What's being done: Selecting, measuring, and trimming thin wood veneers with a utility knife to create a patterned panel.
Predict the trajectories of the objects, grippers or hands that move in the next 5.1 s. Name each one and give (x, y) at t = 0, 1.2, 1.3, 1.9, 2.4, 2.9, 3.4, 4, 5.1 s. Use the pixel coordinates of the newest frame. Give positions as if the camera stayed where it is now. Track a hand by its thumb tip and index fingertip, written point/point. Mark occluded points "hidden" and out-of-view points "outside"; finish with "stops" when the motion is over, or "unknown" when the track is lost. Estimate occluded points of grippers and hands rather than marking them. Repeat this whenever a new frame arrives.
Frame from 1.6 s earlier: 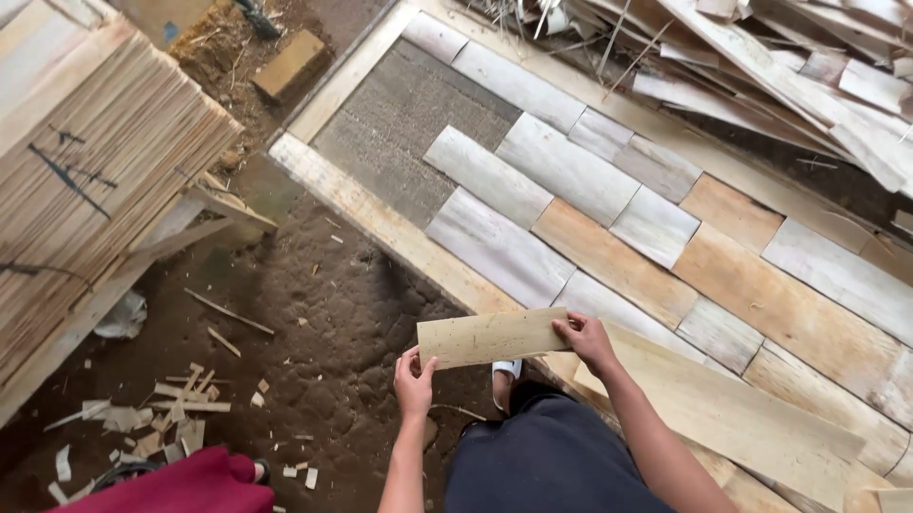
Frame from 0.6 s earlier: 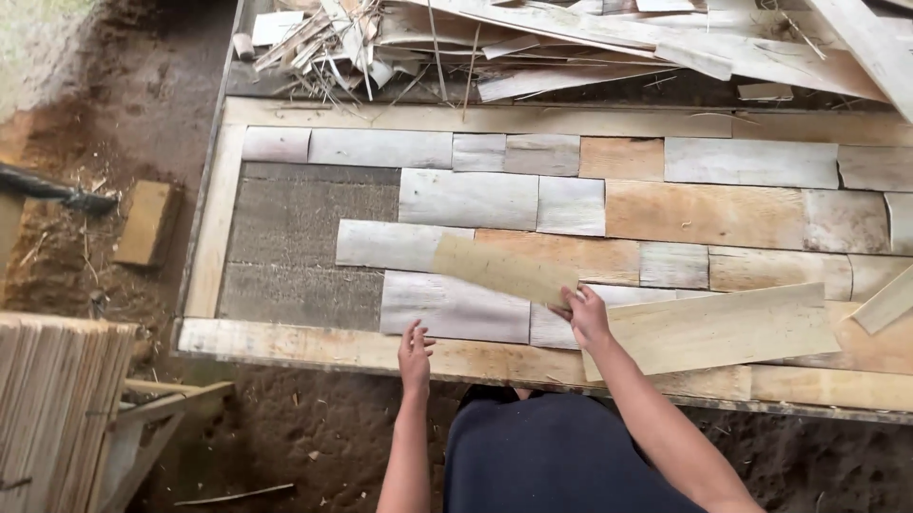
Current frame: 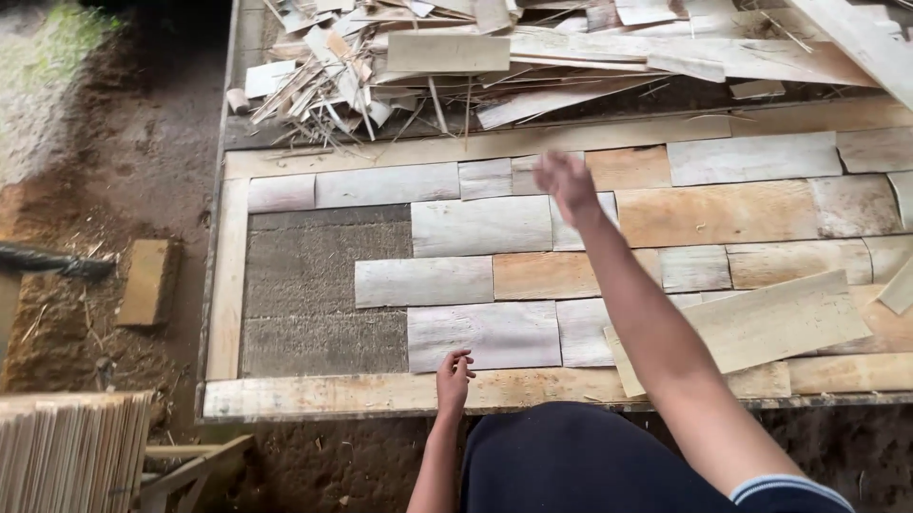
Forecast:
narrow tan veneer offcut: (899, 289) outside outside outside (780, 64) (733, 12) outside stops
left hand: (463, 359)/(471, 351) (675, 345)/(679, 308) (677, 346)/(683, 307) (688, 350)/(686, 312) (682, 353)/(682, 314) (684, 348)/(692, 309) (689, 344)/(686, 306) (705, 337)/(699, 300) unknown
right hand: (547, 153)/(546, 151) outside outside (904, 263)/(907, 268) (851, 130)/(842, 105) outside outside outside outside

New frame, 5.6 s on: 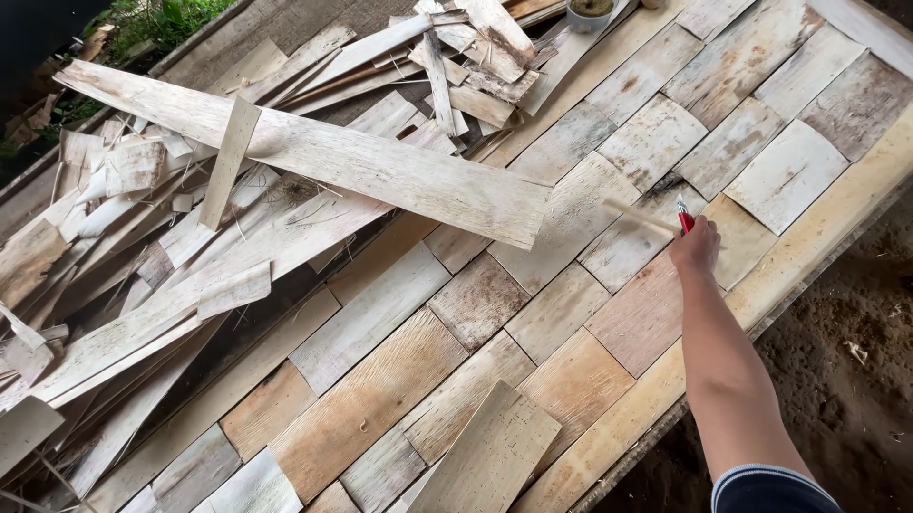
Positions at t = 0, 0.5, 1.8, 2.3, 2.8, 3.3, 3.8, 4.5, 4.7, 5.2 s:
large tan veneer sheet: (482, 459) (482, 459) (437, 479) (365, 501) outside outside outside outside outside outside
red utility knife: (686, 221) (638, 351) outside outside outside outside outside outside outside outside
thin pale wood strip: (645, 219) (621, 334) outside outside outside outside outside outside outside outside
right hand: (678, 233)/(693, 223) (620, 344)/(620, 346) outside outside outside outside outside outside outside outside

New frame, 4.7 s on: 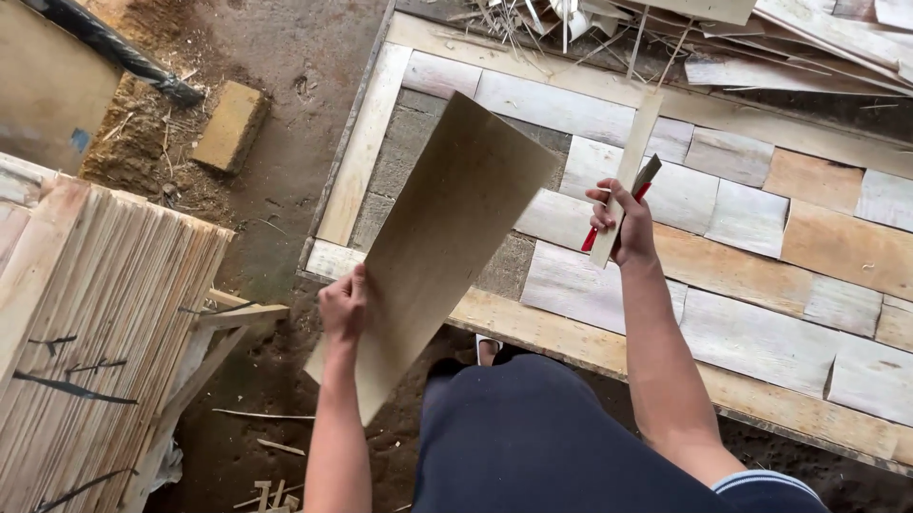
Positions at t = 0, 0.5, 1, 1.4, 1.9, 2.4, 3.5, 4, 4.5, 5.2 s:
large tan veneer sheet: (432, 254) (417, 281) (401, 248) (390, 235) (387, 245) (386, 243) (385, 247) (387, 248) (396, 235) (405, 174)
red utility knife: (622, 204) (594, 225) (570, 239) (535, 235) (523, 227) (520, 226) (514, 231) (524, 226) (541, 236) (566, 236)
thin pale wood strip: (626, 177) (580, 205) (561, 222) (527, 213) (514, 209) (512, 207) (506, 214) (513, 214) (536, 219) (564, 224)
left hand: (364, 270)/(364, 303) (383, 241)/(358, 266) (379, 211)/(358, 229) (456, 201)/(460, 187) (490, 211)/(494, 209) (488, 206)/(491, 203) (484, 219)/(486, 217) (485, 228)/(494, 213) (415, 206)/(420, 176) (404, 195)/(399, 203)
right hand: (613, 180)/(602, 185) (557, 231)/(562, 230) (534, 231)/(539, 236) (502, 228)/(506, 231) (480, 222)/(491, 222) (477, 220)/(489, 219) (475, 232)/(486, 230) (480, 220)/(491, 222) (508, 223)/(513, 227) (567, 211)/(543, 222)

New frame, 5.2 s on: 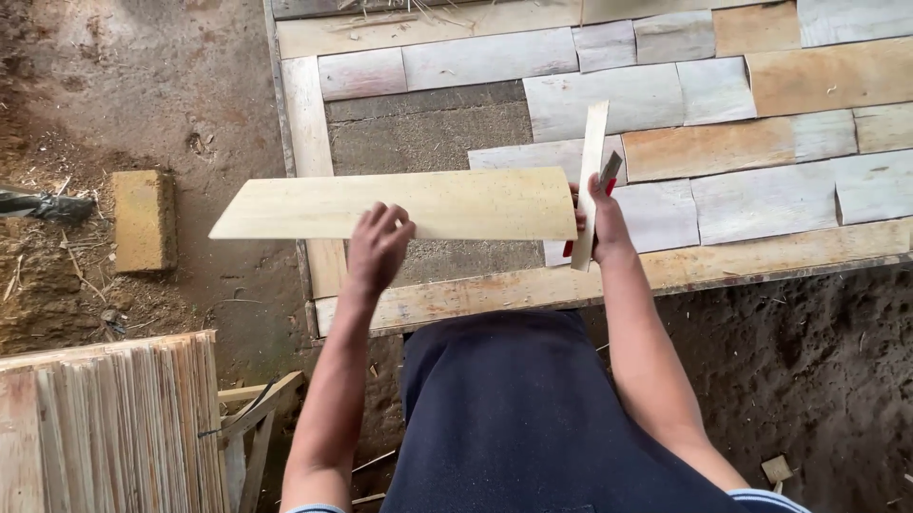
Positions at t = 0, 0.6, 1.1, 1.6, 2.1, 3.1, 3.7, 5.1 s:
large tan veneer sheet: (402, 205) (403, 248) (401, 249) (402, 249) (406, 249) stops
red utility knife: (596, 197) (554, 221) (552, 226) (557, 226) stops
thin pale wood strip: (589, 185) (540, 225) (538, 224) (543, 221) (548, 216) stops
left hand: (408, 226)/(409, 237) (405, 288)/(409, 257) (342, 265)/(289, 254) (337, 274)/(285, 261) (342, 274)/(289, 260) (343, 275)/(292, 262) (345, 277)/(296, 264) (340, 268)/(309, 251)
right hand: (592, 172)/(562, 191) (521, 233)/(535, 230) (530, 238)/(534, 231) (534, 239)/(536, 235) (538, 239)/(541, 236) stops

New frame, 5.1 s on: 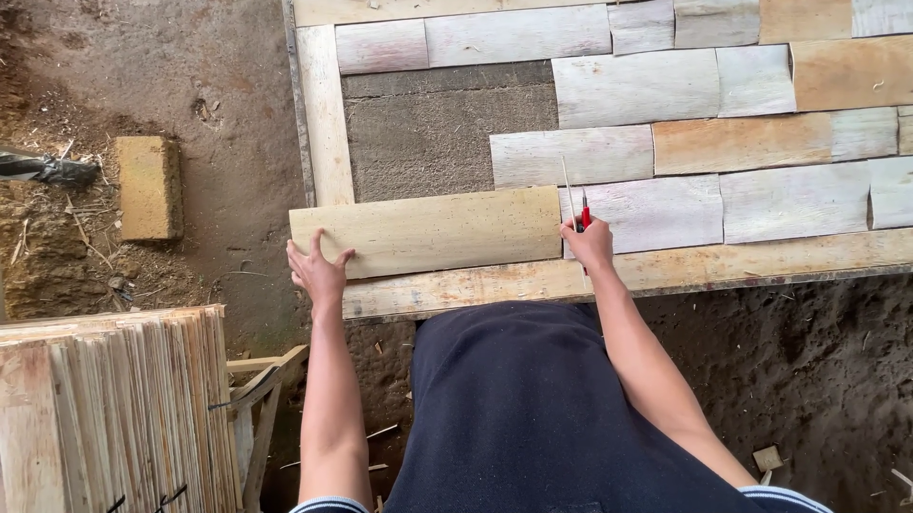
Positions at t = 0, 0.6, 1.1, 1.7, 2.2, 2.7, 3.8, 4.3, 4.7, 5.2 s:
red utility knife: (585, 219) (586, 218) (586, 220) (540, 231) (553, 235) (611, 247) (649, 191) (538, 223) (408, 245) (353, 239)
thin pale wood strip: (572, 211) (573, 213) (573, 213) (517, 217) (536, 221) (604, 235) (647, 190) (643, 198) stops
left hand: (354, 250)/(322, 231) (355, 250)/(320, 231) (357, 250)/(322, 230) (374, 256)/(367, 226) (373, 255)/(364, 226) (358, 263)/(363, 229) (361, 260)/(355, 225) (356, 262)/(344, 221) (352, 265)/(341, 224) (343, 263)/(337, 227)
right hand: (563, 232)/(565, 229) (563, 229)/(566, 229) (563, 231)/(565, 229) (539, 244)/(534, 225) (537, 248)/(545, 233) (596, 226)/(594, 237) (625, 203)/(648, 194) (522, 216)/(525, 223) (389, 233)/(402, 242) (336, 234)/(354, 239)

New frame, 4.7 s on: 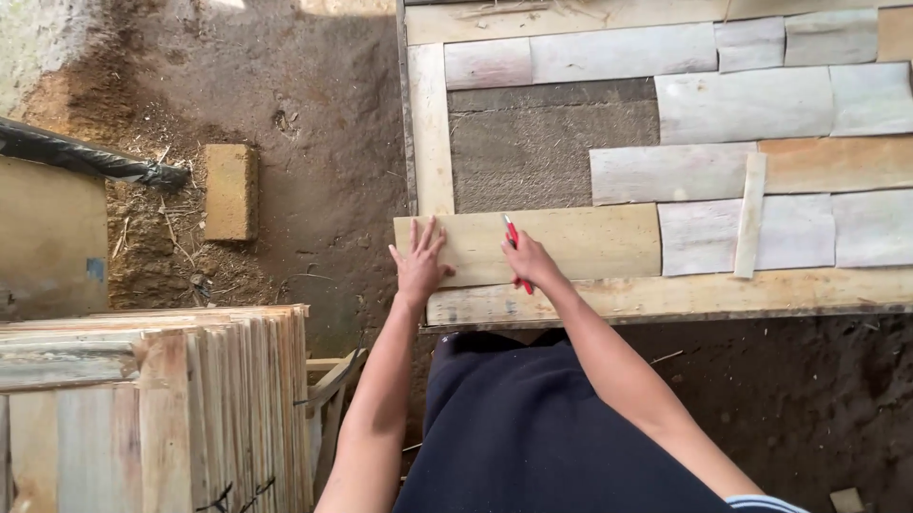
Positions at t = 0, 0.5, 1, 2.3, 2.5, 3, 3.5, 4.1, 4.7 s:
red utility knife: (518, 254) (462, 247) (456, 244) (460, 252) (462, 253) (463, 252) (463, 257) (466, 264) (466, 279)
left hand: (457, 272)/(448, 231) (446, 269)/(443, 234) (443, 267)/(444, 235) (446, 249)/(444, 235) (446, 250)/(445, 236) (446, 251)/(446, 236) (445, 254)/(445, 236) (446, 262)/(446, 235) (446, 270)/(445, 234)
right hand: (502, 241)/(510, 250) (449, 241)/(461, 247) (447, 242)/(456, 249) (453, 242)/(462, 250) (456, 243)/(465, 250) (453, 246)/(464, 250) (455, 249)/(465, 252) (460, 254)/(468, 258) (456, 271)/(465, 276)

